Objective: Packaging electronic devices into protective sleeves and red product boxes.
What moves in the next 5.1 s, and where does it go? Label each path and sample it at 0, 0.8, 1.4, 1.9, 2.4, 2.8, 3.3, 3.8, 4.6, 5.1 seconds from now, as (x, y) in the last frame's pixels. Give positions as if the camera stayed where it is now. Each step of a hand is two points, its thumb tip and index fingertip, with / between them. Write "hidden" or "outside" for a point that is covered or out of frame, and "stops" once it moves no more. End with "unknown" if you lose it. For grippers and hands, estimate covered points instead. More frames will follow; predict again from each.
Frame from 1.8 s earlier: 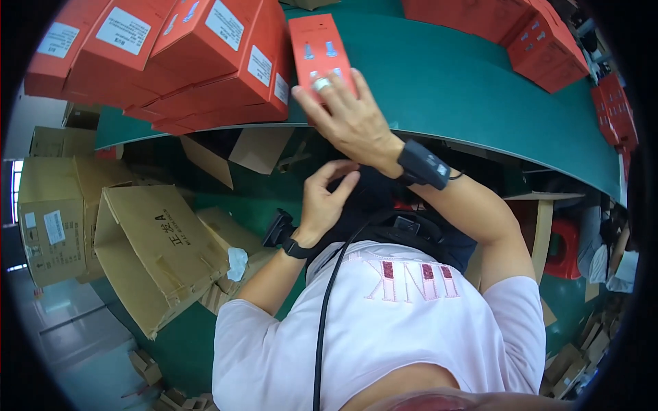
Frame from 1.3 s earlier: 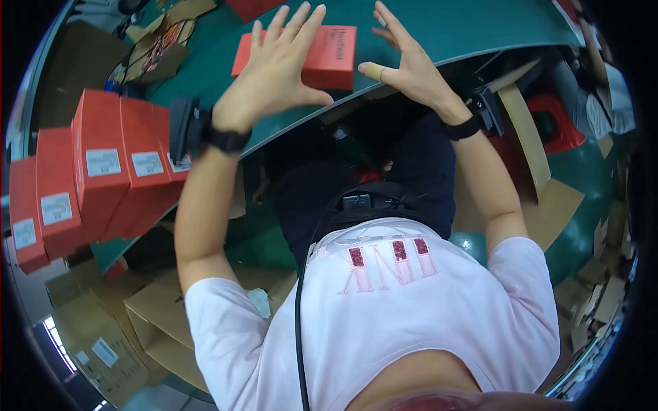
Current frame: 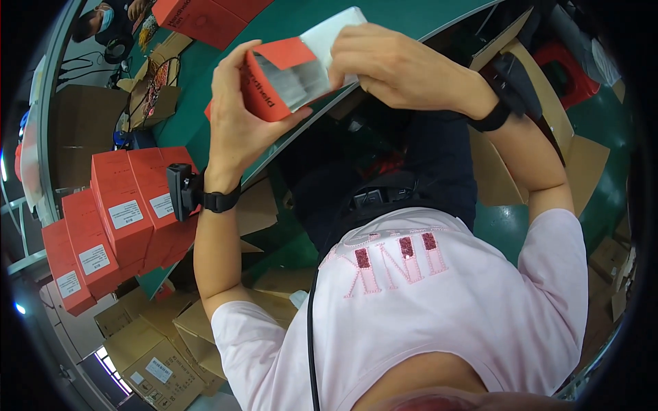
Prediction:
red handheld fan box: (262, 87) (252, 97) (245, 99) (259, 92) stops
white protective sleeve: hidden (317, 45) (301, 49) (257, 16) (259, 36) (245, 46) (234, 43) (235, 33) (300, 24) (401, 129)
clear plastic tray: (298, 82) (325, 44) hidden hidden hidden (320, 20) stops
left hand: (303, 113)/(261, 45) (295, 98)/(265, 41) (322, 65)/(271, 19) (249, 10)/outside (165, 45)/(187, 25) (144, 53)/(169, 24) (198, 34)/(230, 12) (216, 13)/(233, 0) (263, 27)/(284, 5) (346, 152)/(362, 109)
right hand: (359, 75)/(324, 69) (347, 20)/(339, 17) (298, 28)/(298, 19) outside (305, 50)/(300, 37) (309, 76)/(312, 86) (327, 82)/(314, 88) (343, 65)/(311, 56) (334, 92)/(341, 21) (360, 130)/(348, 129)

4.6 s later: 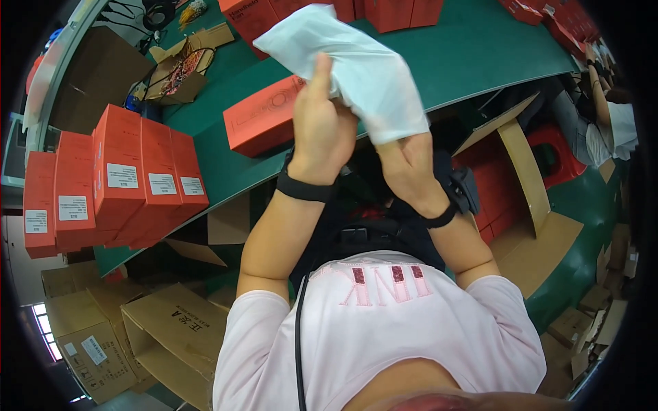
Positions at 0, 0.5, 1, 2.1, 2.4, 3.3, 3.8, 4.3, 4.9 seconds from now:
red handheld fan box: (267, 116) (267, 116) (267, 116) (307, 75) (296, 72) (306, 40) (162, 73) stops
red handheld fan box: (75, 188) (75, 188) (75, 188) (75, 188) (75, 188) (75, 188) (75, 188) (69, 210) (326, 101)
white protective sleeve: (350, 67) (403, 180) (379, 66) (317, 40) hidden hidden hidden hidden hidden
clear plastic tray: (373, 71) (373, 71) (373, 71) (301, 45) hidden hidden hidden hidden hidden
left hand: (322, 57)/(342, 45) (356, 187)/(381, 154) (301, 129)/(275, 59) (355, 85)/(263, 28) (339, 82)/(285, 39) (313, 146)/(257, 110) (255, 209)/(238, 193) (217, 234)/(201, 225) (346, 150)/(328, 55)
right hand: (364, 134)/(387, 78) (371, 172)/(359, 168) (408, 91)/(377, 55) (354, 80)/(314, 27) (309, 49)/(306, 11) (313, 26)/outside (203, 92)/(136, 55) (87, 207)/(41, 216) (363, 127)/(375, 71)

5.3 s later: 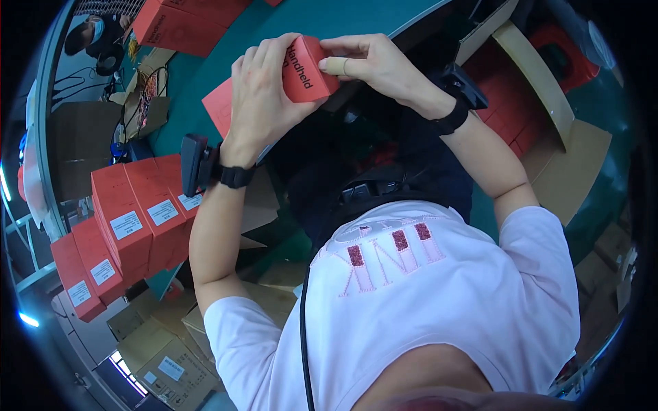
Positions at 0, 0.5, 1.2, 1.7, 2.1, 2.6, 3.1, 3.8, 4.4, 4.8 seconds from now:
red handheld fan box: (272, 87) (266, 110) (252, 105) (232, 111) (219, 113) (188, 137) stops
white protective sleeve: hidden hidden (271, 92) (289, 47) (285, 42) (187, 48) (202, 57) (223, 80) stops
gray handheld fan: hidden hidden hidden hidden hidden hidden hidden (330, 103) (288, 101) (285, 100)
clear plastic tray: hidden hidden (287, 87) (297, 49) (311, 46) (256, 7) (281, 37) stops
left hand: (318, 92)/(300, 38) (303, 120)/(285, 63) (287, 131)/(258, 62) (270, 116)/(235, 64) (293, 64)/(258, 31) (192, 30)/(178, 22) (123, 90)/(141, 53) (144, 99)/(154, 70) (184, 76)/(212, 42) (176, 74)/(202, 37)
right hand: (323, 69)/(320, 48) (316, 90)/(308, 66) (311, 88)/(284, 69) (320, 14)/(313, 8) (296, 5)/(309, 3) outside (280, 23)/(267, 17) (293, 96)/(290, 86) (300, 109)/(284, 98) (309, 112)/(281, 91)

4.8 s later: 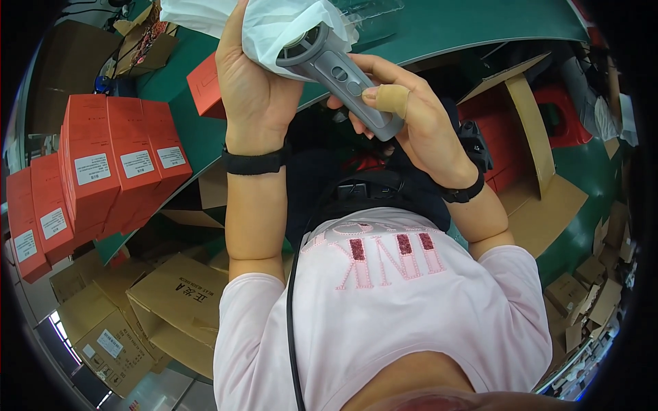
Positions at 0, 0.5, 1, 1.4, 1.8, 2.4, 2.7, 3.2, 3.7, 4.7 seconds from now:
red handheld fan box: (208, 87) (208, 87) (208, 87) (208, 87) (208, 87) (256, 56) (254, 54) outside outside outside
white protective sleeve: (272, 26) outside outside (323, 19) (404, 166) (329, 20) (331, 16) outside hidden hidden
clear plastic tray: (370, 21) (370, 21) (370, 21) (370, 21) (370, 21) (370, 21) (370, 21) outside hidden hidden
left hand: (229, 1)/outside (346, 31)/(322, 7) (369, 10)/outside (306, 3)/outside (348, 147)/(360, 128) (293, 76)/(260, 20) (288, 70)/(252, 17) (357, 25)/outside outside (330, 71)/(255, 25)
right hand: (369, 95)/(331, 65) (366, 75)/(364, 27) (354, 64)/(364, 17) (367, 73)/(398, 8) (405, 155)/(359, 126) (347, 32)/(316, 5) (355, 21)/outside outside outside outside

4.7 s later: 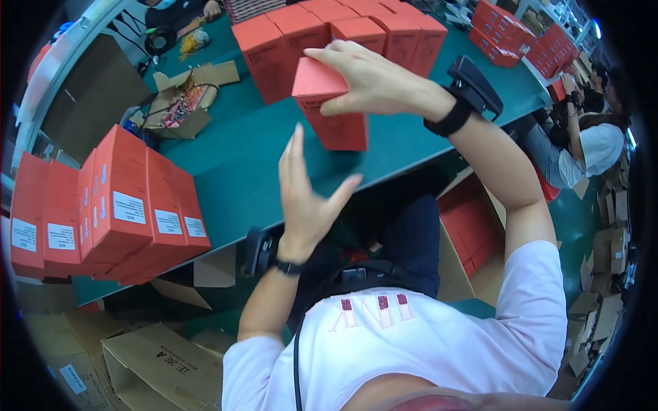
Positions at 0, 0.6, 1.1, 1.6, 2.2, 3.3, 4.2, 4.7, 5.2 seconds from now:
red handheld fan box: (331, 105) (277, 85) (277, 85) hidden hidden hidden hidden hidden hidden
red handheld fan box: (121, 190) (121, 190) (154, 166) (256, 132) (325, 156) (314, 180) (315, 177) (323, 165) (323, 163)
clear plastic tray: hidden hidden hidden hidden hidden hidden hidden (389, 173) (382, 154)
left hand: (352, 177)/(304, 131) (178, 268)/(143, 265) (196, 247)/(126, 258) (223, 218)/(149, 235) (353, 180)/(363, 130) (334, 201)/(347, 157) (326, 206)/(340, 158) (328, 199)/(325, 135) (331, 196)/(328, 133)
right hand: (325, 103)/(310, 48) (156, 213)/(90, 187) (174, 211)/(113, 204) (294, 162)/(300, 82) (377, 159)/(372, 140) (372, 176)/(363, 153) (367, 184)/(355, 157) (369, 191)/(348, 176) (354, 152)/(350, 146)

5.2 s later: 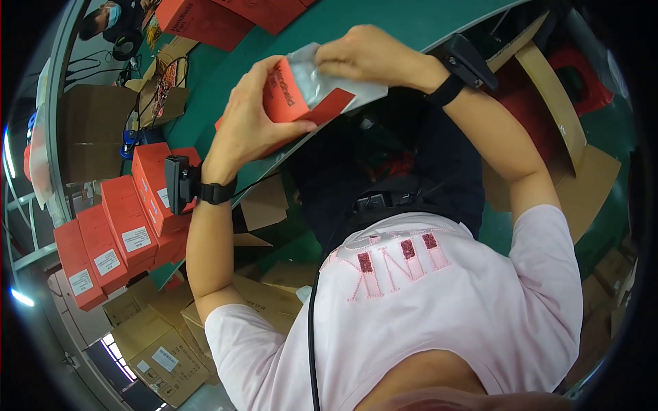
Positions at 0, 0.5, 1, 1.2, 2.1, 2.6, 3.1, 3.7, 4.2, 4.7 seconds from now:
red handheld fan box: (276, 101) (244, 112) (239, 141) stops
white protective sleeve: (311, 80) (318, 60) (267, 47) (244, 30) (235, 70) (242, 67) (247, 73) (267, 52) (252, 79) (406, 223)
gray handheld fan: hidden hidden hidden hidden (323, 100) (315, 101) (350, 110) hidden hidden hidden
clear plastic tray: (311, 74) (304, 49) stops
left hand: (312, 126)/(283, 60) (326, 79)/(287, 28) (311, 51)/(266, 8) (221, 25)/(189, 15) (151, 85)/(168, 58) (174, 80)/(187, 57) (190, 58)/(210, 34) (213, 75)/(243, 40) (213, 79)/(245, 51) (355, 199)/(364, 177)
right hand: (325, 67)/(323, 60) (319, 38)/(318, 27) (245, 36)/(242, 25) outside (311, 102)/(304, 86) (335, 118)/(304, 93) (341, 110)/(316, 77) (333, 110)/(355, 4) (327, 78)/(324, 60) (361, 167)/(346, 168)

